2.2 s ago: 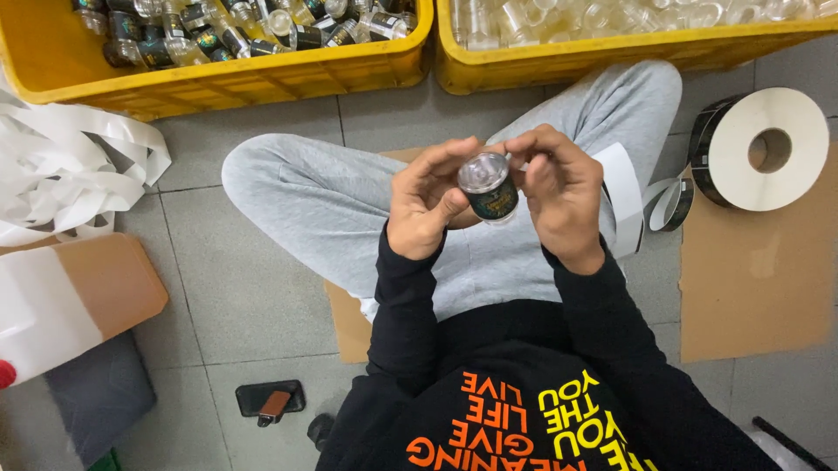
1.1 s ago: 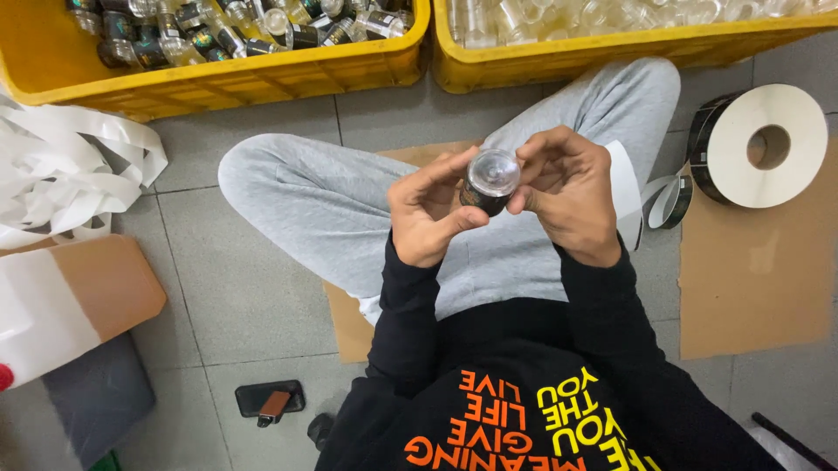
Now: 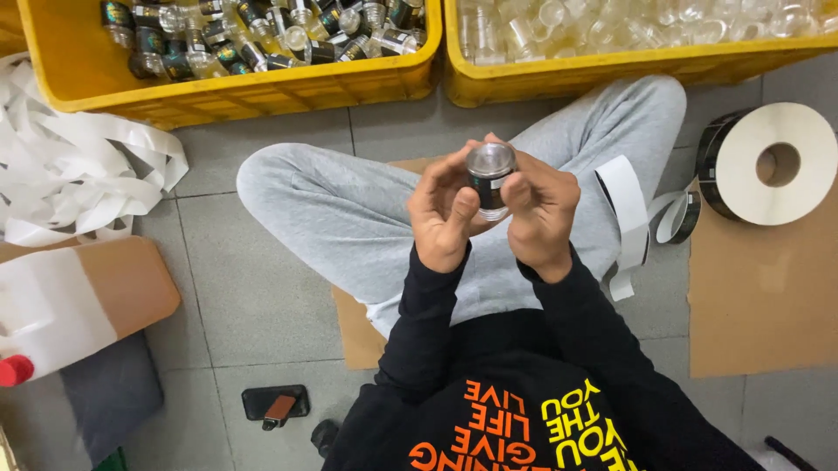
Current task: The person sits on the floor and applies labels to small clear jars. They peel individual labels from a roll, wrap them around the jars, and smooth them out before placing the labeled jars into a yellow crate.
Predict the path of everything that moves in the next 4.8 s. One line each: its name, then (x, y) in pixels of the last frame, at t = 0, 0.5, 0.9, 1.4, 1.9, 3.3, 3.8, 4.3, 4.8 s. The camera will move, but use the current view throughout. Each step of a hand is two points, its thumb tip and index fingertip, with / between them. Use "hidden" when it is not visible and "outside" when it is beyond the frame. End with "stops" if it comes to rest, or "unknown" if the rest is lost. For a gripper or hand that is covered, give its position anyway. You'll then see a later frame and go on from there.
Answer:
small clear jar with black label: (491, 179) (396, 113) (294, 5) hidden hidden hidden hidden hidden hidden
label strip with white backing: (628, 213) (628, 213) (628, 213) (610, 181) (573, 182) (673, 128) (542, 171) (560, 181) (506, 158)
black printed label: hidden hidden hidden hidden hidden (574, 231) (503, 166) (527, 175) (553, 185)
left hand: (475, 194)/(468, 150) (365, 103)/(375, 91) (314, 32)/(300, 17) (425, 111)/(424, 106) (453, 131)/(449, 121) (545, 218)/(544, 182) (523, 217)/(483, 167) (532, 192)/(539, 177) (471, 171)/(473, 171)
right hand: (514, 170)/(476, 165) (514, 152)/(487, 159) (520, 173)/(508, 163) (564, 184)/(638, 147) (531, 183)/(572, 151) outside/(835, 76) (566, 154)/(574, 86) (570, 149)/(573, 112) (547, 160)/(538, 133)

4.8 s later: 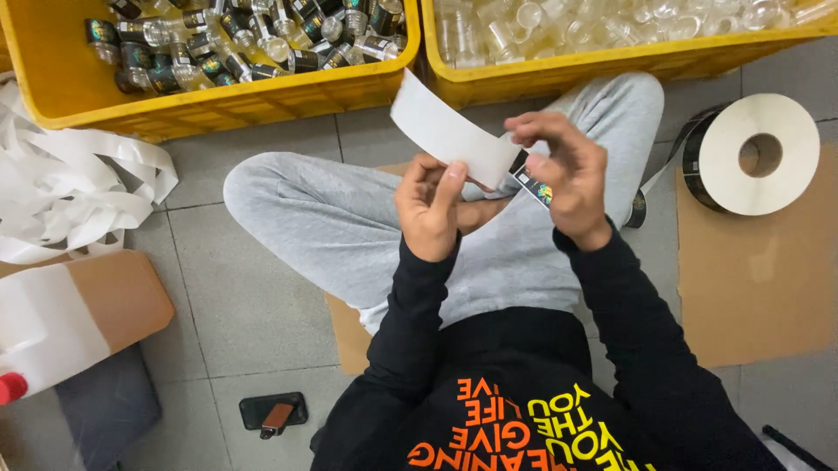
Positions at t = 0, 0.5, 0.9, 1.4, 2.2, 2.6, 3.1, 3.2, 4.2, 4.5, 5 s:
label strip with white backing: (474, 148) (464, 162) (467, 184) (470, 198) (468, 199) (489, 190) (533, 197) (543, 191) (497, 134) (499, 145) (499, 145)
black printed label: (534, 179) (510, 177) (508, 186) (519, 192) (523, 199) (528, 209) (579, 162) (597, 152) (492, 157) (499, 166) (408, 166)
left hand: (454, 169)/(456, 169) (427, 168)/(436, 184) (477, 214)/(450, 161) (485, 193)/(474, 178) (473, 181)/(476, 180) (473, 175)/(475, 170) (488, 198)/(489, 181) (501, 204)/(503, 189) (505, 188)/(470, 156) (491, 182)/(459, 157) (448, 208)/(408, 169)
right hand: (526, 155)/(517, 129) (492, 181)/(498, 148) (486, 195)/(491, 162) (478, 208)/(484, 170) (483, 197)/(488, 187) (514, 189)/(523, 186) (602, 163)/(631, 145) (622, 161)/(656, 139) (506, 153)/(519, 152) (496, 168)/(513, 149) outside

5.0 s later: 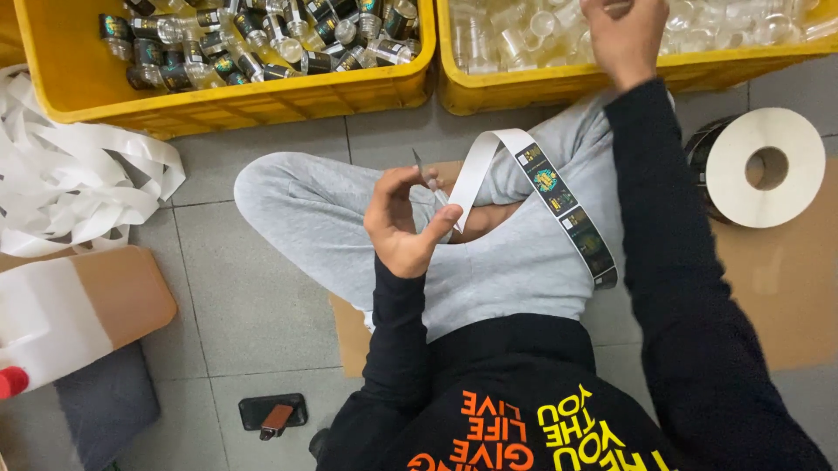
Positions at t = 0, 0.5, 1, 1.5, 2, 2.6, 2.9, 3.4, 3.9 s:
black printed label: (420, 170) (429, 180) (436, 190) (443, 207) (446, 223) (441, 236) (431, 231) (452, 235) (454, 226)
small clear jar: hidden hidden (565, 3) (477, 120) (494, 171) (487, 216) (510, 202) (504, 195) (514, 207)
left hand: (459, 213)/(421, 173) (456, 218)/(422, 176) (459, 213)/(424, 166) (477, 230)/(431, 175) (481, 251)/(439, 194) (463, 273)/(431, 207) (459, 265)/(415, 199) (480, 269)/(446, 205) (471, 244)/(466, 215)
right hand: (586, 2)/(598, 5) outside (574, 11)/outside (493, 159)/(506, 153) (530, 170)/(536, 168) (512, 252)/(497, 139) (524, 235)/(519, 136) (509, 241)/(517, 135) (520, 253)/(521, 169)

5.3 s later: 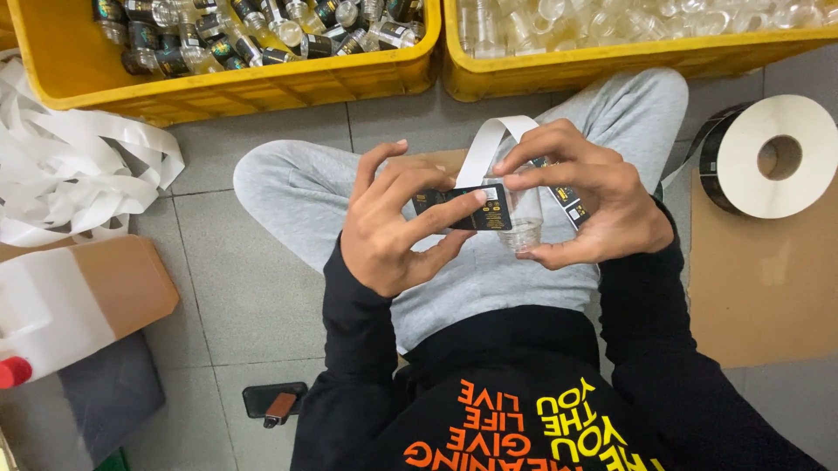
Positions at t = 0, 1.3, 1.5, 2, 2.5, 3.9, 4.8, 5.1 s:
small clear jar: (520, 213) (507, 212) (506, 214) (503, 224) (496, 222) (488, 204) (492, 203) (495, 199)
left hand: (462, 229)/(475, 199) (463, 226)/(473, 194) (469, 231)/(474, 194) (496, 294)/(496, 202) (500, 273)/(495, 213) (499, 241)/(469, 184) (504, 231)/(470, 190) (493, 254)/(451, 172)
right hand: (527, 255)/(512, 193) (521, 255)/(502, 207) (522, 256)/(506, 211) (516, 269)/(505, 243) (514, 264)/(514, 198) (504, 188)/(486, 138) (505, 188)/(481, 151) (505, 188)/(489, 152)

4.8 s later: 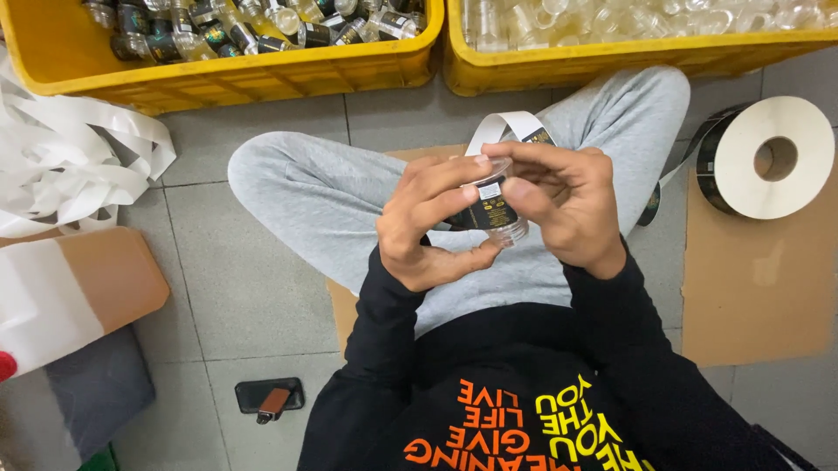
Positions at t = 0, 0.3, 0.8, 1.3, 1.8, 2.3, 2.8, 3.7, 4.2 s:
black printed label: (481, 207) (475, 209) (476, 203) (482, 208) (481, 204) (470, 198) (458, 198) (476, 191) (479, 191)
small clear jar: (498, 203) (500, 198) (506, 189) (501, 195) (495, 195) (488, 184) (490, 171) stops
left hand: (509, 231)/(477, 189) (499, 255)/(458, 170) (475, 202)/(462, 183) (475, 199)/(462, 189) (474, 198)/(461, 187) (476, 191)/(459, 187) stops
right hand: (511, 187)/(487, 149) (511, 187)/(494, 149) (524, 177)/(499, 142) (525, 183)/(498, 145) (522, 213)/(487, 144) (497, 187)/(481, 138) (477, 190)/(475, 127) (493, 207)/(480, 110) (517, 187)/(481, 117)

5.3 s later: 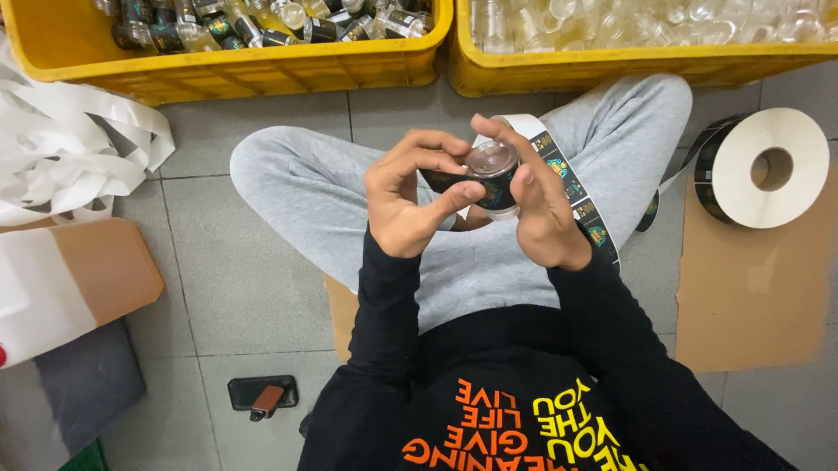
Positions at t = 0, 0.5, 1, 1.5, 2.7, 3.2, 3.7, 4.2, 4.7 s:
black printed label: (484, 191) (488, 198) (496, 213) (497, 221) hidden (452, 211) (488, 216) (486, 232) (480, 231)
small clear jar: (494, 178) (494, 184) (494, 191) (495, 195) (493, 209) (470, 219) (476, 222) (491, 229) (494, 232)
left hand: (484, 188)/(465, 172) (479, 193)/(466, 174) (483, 211)/(466, 170) (482, 221)/(451, 155) (485, 236)/(488, 179) (491, 250)/(490, 177) (471, 247)/(472, 204) (464, 236)/(478, 218) (472, 241)/(478, 231)
right hand: (526, 168)/(480, 125) (531, 177)/(478, 135) (531, 184)/(476, 132) (533, 189)/(469, 135) (526, 210)/(463, 144) (490, 246)/(468, 163) (472, 265)/(475, 184) (473, 250)/(490, 208) (471, 249)/(487, 213)

